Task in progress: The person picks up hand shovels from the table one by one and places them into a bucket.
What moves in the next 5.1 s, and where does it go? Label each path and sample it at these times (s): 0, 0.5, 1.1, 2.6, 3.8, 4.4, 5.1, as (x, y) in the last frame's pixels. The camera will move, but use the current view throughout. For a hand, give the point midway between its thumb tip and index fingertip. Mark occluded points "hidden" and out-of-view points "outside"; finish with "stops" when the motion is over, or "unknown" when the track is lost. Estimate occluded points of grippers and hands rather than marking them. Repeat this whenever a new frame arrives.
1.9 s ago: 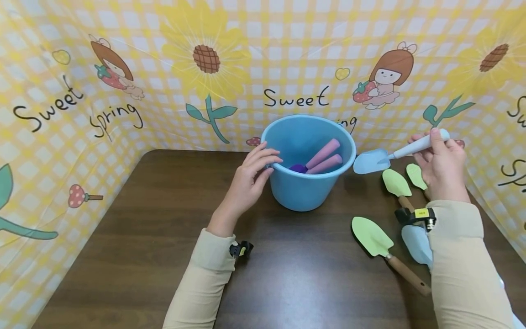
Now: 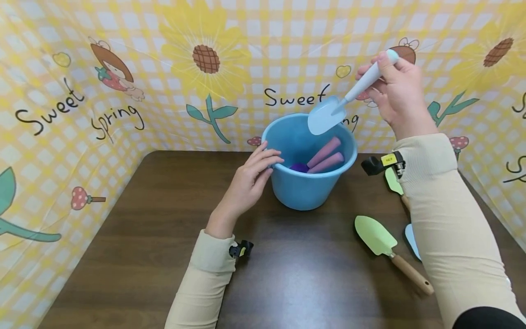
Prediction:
light blue plastic shovel: (349, 97) (328, 102) (319, 111) (298, 145) (309, 156) stops
right hand: (366, 58) (332, 63) (311, 74) (288, 122) (296, 132) (298, 117) (363, 96)

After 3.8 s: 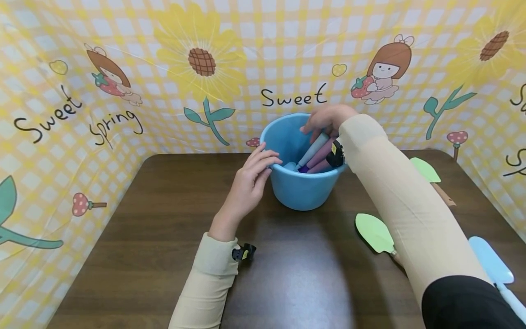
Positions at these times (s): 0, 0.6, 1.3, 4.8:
right hand: (294, 132) (296, 117) (360, 94) (393, 198)

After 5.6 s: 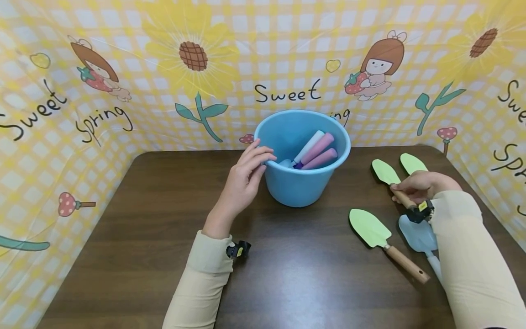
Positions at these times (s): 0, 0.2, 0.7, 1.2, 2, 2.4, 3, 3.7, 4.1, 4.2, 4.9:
small green shovel with wooden handle: (394, 186) (392, 187) (388, 178) (385, 170) (382, 153) (382, 146) (381, 132) (370, 126) (357, 118) (354, 118) (334, 116)
right hand: (380, 191) (378, 190) (375, 182) (373, 174) (369, 158) (369, 151) (369, 139) (359, 130) (347, 124) (346, 124) (326, 121)

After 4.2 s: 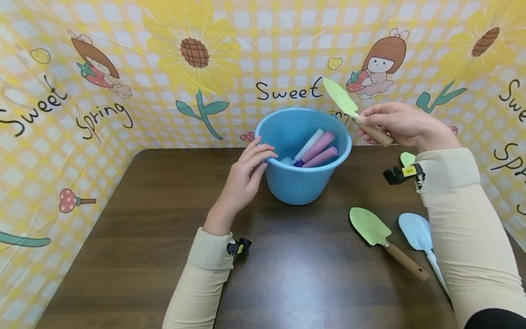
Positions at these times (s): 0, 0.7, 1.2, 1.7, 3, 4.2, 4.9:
small green shovel with wooden handle: (356, 116) (336, 114) (327, 117) (313, 124) (297, 143) (299, 155) (299, 155)
right hand: (347, 122) (327, 119) (321, 124) (314, 127) (294, 142) (297, 132) (336, 102)

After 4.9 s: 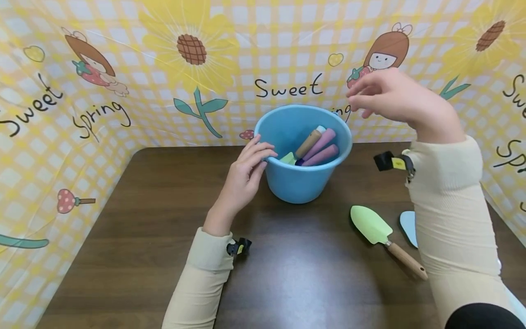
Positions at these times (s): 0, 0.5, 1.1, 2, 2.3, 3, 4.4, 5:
wide green shovel with wooden handle: (388, 243) (388, 243) (388, 243) (388, 243) (388, 243) (388, 238) (378, 220) (381, 198)
right hand: (337, 99) (394, 135) (394, 188) (388, 245) (389, 253) (390, 248) (377, 233) (377, 210)

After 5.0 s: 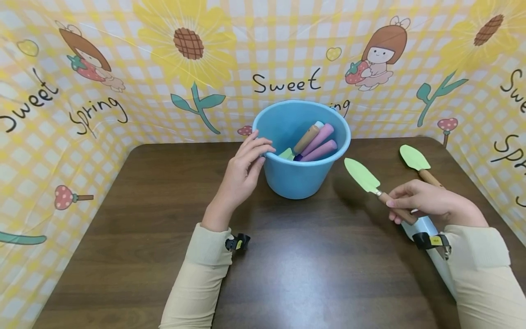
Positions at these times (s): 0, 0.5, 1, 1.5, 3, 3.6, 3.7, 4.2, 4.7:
wide green shovel with wooden handle: (379, 193) (380, 176) (377, 168) (385, 162) (366, 135) (346, 127) (343, 126) (329, 119) (315, 121)
right hand: (375, 205) (373, 190) (370, 181) (378, 177) (362, 152) (343, 141) (341, 139) (331, 133) (321, 132)

